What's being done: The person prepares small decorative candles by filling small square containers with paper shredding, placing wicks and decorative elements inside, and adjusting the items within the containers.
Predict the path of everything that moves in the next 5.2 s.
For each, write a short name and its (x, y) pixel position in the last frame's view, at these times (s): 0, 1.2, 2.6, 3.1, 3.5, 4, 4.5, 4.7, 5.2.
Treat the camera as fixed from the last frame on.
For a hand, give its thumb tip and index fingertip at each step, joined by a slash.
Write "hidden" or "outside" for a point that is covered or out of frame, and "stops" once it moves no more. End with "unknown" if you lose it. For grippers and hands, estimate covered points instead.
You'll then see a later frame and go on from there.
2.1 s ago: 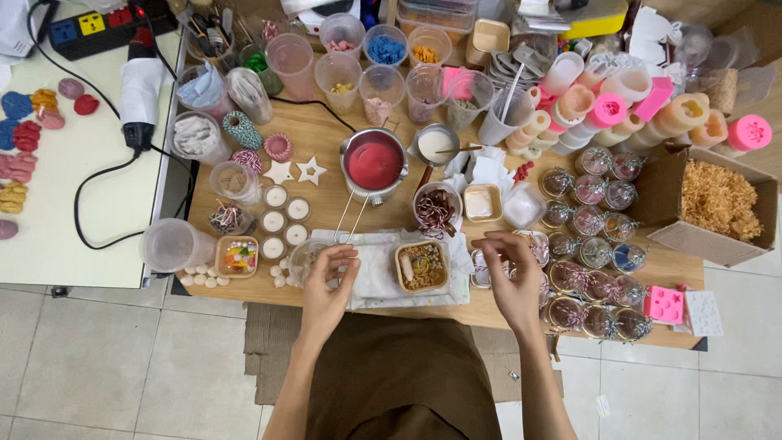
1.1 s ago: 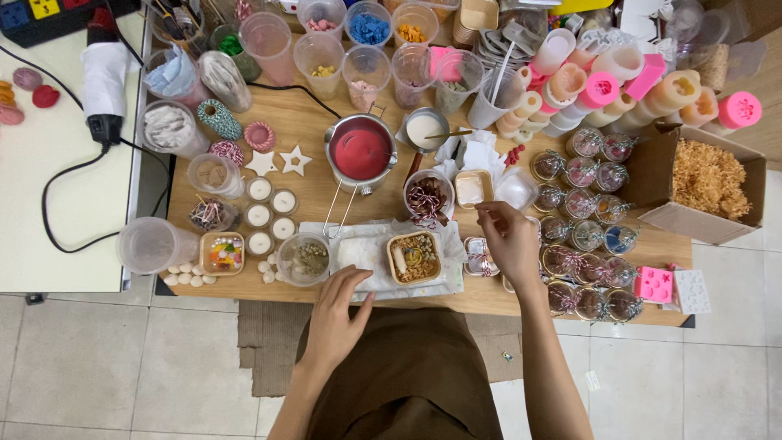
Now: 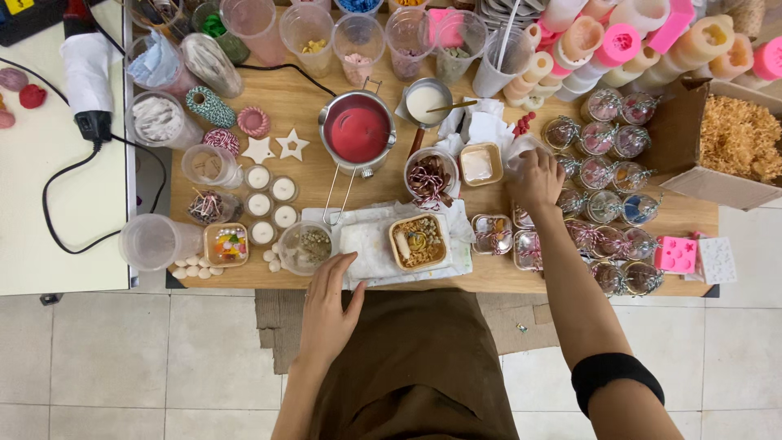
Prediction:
clear square plastic lid: (523, 154) (558, 158) (395, 262) (399, 258) (403, 255) (414, 247) stops
length of red and white twine: (429, 181) (429, 181) (429, 181) (429, 181) (429, 181) (429, 181) (436, 180) (435, 179) (458, 145)
left hand: (363, 283)/(351, 254) (364, 289)/(351, 254) (400, 259)/(392, 233) (398, 256)/(398, 243) (400, 258)/(400, 244) (398, 269)/(388, 243) (373, 269)/(363, 244) (394, 228)/(372, 189) (371, 170)/(386, 194)
right hand: (508, 176)/(525, 152) (527, 178)/(569, 117) (429, 275)/(421, 217) (426, 276)/(415, 218) (425, 274)/(418, 218) (438, 238)/(452, 199) (449, 179)/(451, 175) (458, 167)/(455, 167) (538, 125)/(538, 122)

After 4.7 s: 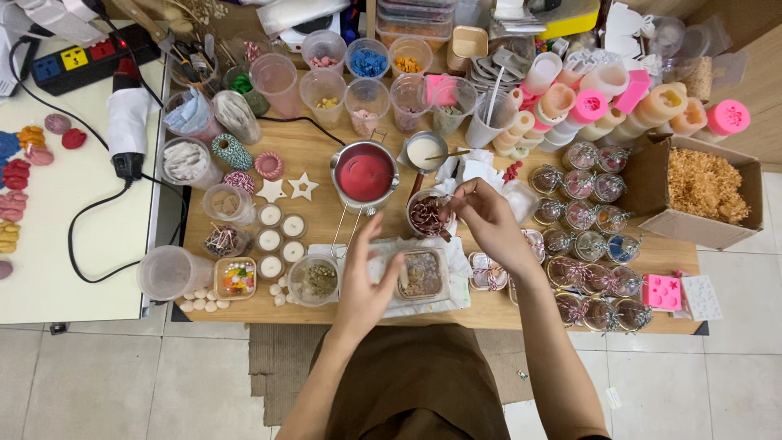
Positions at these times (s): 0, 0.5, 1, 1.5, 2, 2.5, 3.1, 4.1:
length of red and white twine: (434, 214) (453, 184) (407, 201) (441, 240) (440, 245) (468, 256) (465, 261) (446, 309)
left hand: (397, 256)/(379, 222) (378, 206)/(391, 227) (198, 217)/(205, 224) (307, 264)/(320, 256) (438, 287)/(460, 293) (451, 319)/(472, 335) (448, 322)/(472, 338) (346, 349)/(346, 351)
right hand: (453, 203)/(451, 204) (518, 167)/(519, 165) (602, 172)/(599, 165) (571, 185)/(560, 173) (522, 229)/(512, 208) (563, 165)/(568, 134) (574, 162)/(584, 139) (546, 267)/(545, 269)

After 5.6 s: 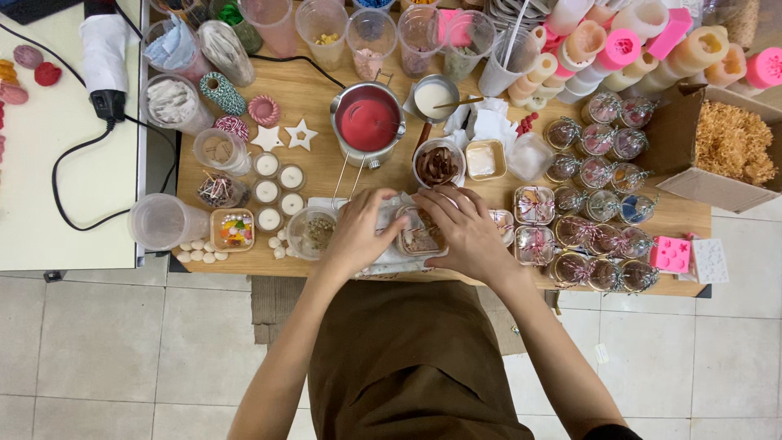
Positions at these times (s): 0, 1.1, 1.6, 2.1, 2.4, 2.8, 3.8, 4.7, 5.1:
square kraft candle container: (420, 232) (415, 238) (396, 203) (351, 173) (351, 181) (353, 186) (376, 235) (410, 246) (407, 237)
clear square plastic lid: (420, 230) (415, 235) (396, 200) (351, 171) (351, 178) (353, 183) (376, 234) (410, 245) (407, 236)
length of red and white twine: (414, 229) (426, 228) (394, 200) (367, 207) (363, 233) (364, 215) (377, 231) (420, 241) (416, 232)
left hand: (405, 221)/(391, 193) (418, 235)/(421, 222) (390, 195)/(396, 183) (352, 168)/(339, 163) (349, 175)/(337, 167) (350, 181)/(337, 172) (373, 224)/(375, 218) (367, 231)/(383, 230) (367, 215)/(370, 204)
right hand: (430, 267)/(419, 197) (452, 251)/(435, 185) (398, 240)/(394, 227) (394, 266)/(398, 264) (375, 319)/(366, 319) (361, 326)/(348, 320) (405, 234)/(391, 236) (432, 236)/(439, 213) (426, 234)/(425, 225)

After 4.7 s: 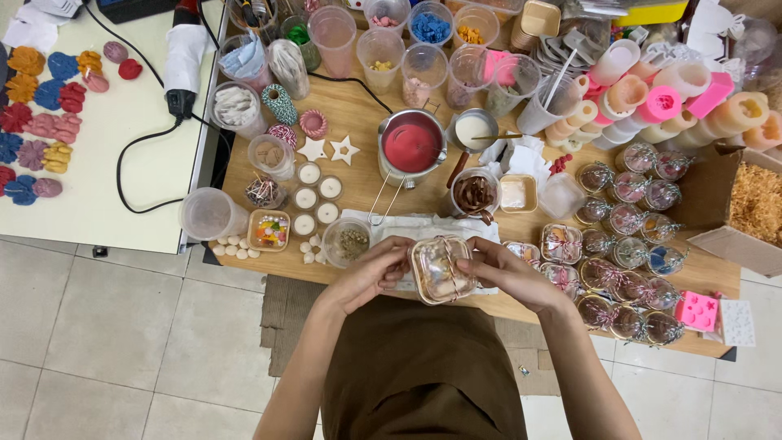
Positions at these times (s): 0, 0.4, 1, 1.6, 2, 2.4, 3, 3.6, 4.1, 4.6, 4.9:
square kraft candle container: (442, 270) (440, 261) (435, 249) (437, 251) (441, 255) (445, 255) (445, 255) (445, 255) (445, 255) (453, 256) (453, 255)
clear square plastic lid: (442, 269) (440, 260) (435, 247) (437, 250) (441, 253) (445, 253) (445, 253) (445, 253) (445, 254) (454, 255) (454, 254)
length of red and white twine: (450, 268) (447, 258) (438, 246) (446, 250) (448, 253) (444, 251) (476, 252) (471, 239) (452, 240) (457, 231) (467, 240)
left hand: (401, 252)/(415, 252) (401, 236)/(406, 226) (398, 238)/(397, 236) (428, 252)/(420, 223) (433, 255)/(422, 227) (388, 236)/(369, 249) (467, 257)/(462, 243) (460, 245)/(463, 236) (451, 240)/(457, 231) (460, 242)/(458, 232) (469, 244)/(473, 231)
right hand: (463, 264)/(469, 243) (458, 261)/(456, 252) (448, 248)/(466, 245) (492, 247)/(488, 231) (486, 238)/(488, 227) (519, 247)/(522, 232) (494, 252)/(494, 241) (526, 236)/(523, 213) (437, 278)/(447, 228) (442, 275)/(454, 224) (443, 274)/(456, 231)

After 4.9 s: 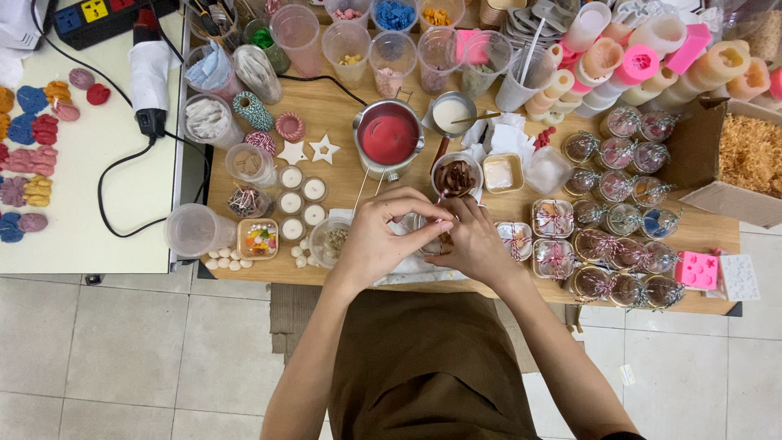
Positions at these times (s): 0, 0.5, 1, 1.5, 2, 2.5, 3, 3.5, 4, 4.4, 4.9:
length of red and white twine: (446, 222) (474, 229) (503, 223) (468, 221) (464, 233) (440, 224) (435, 230) (438, 234) (437, 232) (440, 242) (442, 244)
left hand: (442, 227)/(445, 214) (468, 239)/(475, 225) (495, 232)/(498, 222) (466, 230)/(463, 223) (460, 243)/(462, 228) (392, 228)/(384, 227) (394, 239)/(391, 233) (384, 246)/(379, 245) (428, 241)/(414, 211) (431, 245)/(406, 219) (432, 260)/(412, 253)
right hand: (429, 259)/(437, 214) (482, 232)/(469, 188) (507, 208)/(502, 206) (504, 208)/(493, 202) (468, 230)/(456, 221) (526, 193)/(524, 199) (480, 236)/(483, 214) (478, 228)/(484, 220) (462, 229)/(468, 214) (465, 229)/(464, 212) (468, 248)/(462, 227)

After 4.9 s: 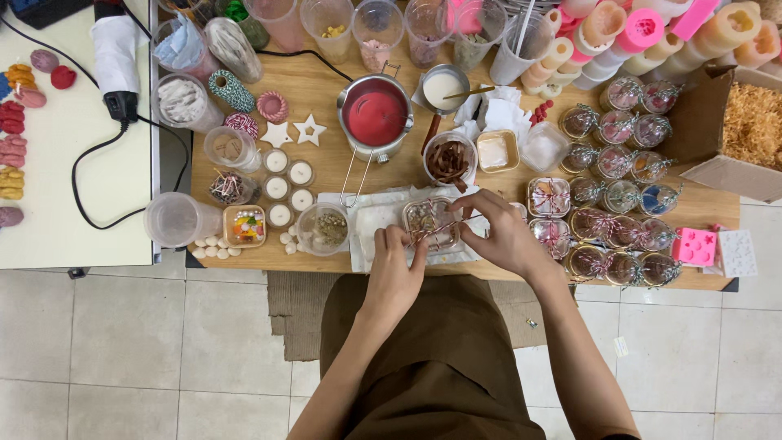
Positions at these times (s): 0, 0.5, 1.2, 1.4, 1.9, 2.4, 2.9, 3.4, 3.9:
left hand: (424, 243)/(403, 237) (410, 241)/(409, 248) (406, 233)/(402, 233) (403, 230)/(401, 221) (413, 224)/(407, 222) (417, 224)/(412, 221) (428, 221)/(425, 221) (425, 212)/(429, 214) (427, 216)/(432, 208)
right hand: (461, 231)/(454, 209) (443, 225)/(447, 216) (445, 223)/(454, 219) (444, 215)/(453, 215) (434, 223)/(437, 214) (439, 215)/(443, 209) (440, 214)/(445, 209) (451, 211)/(454, 207) (451, 217)/(445, 208)

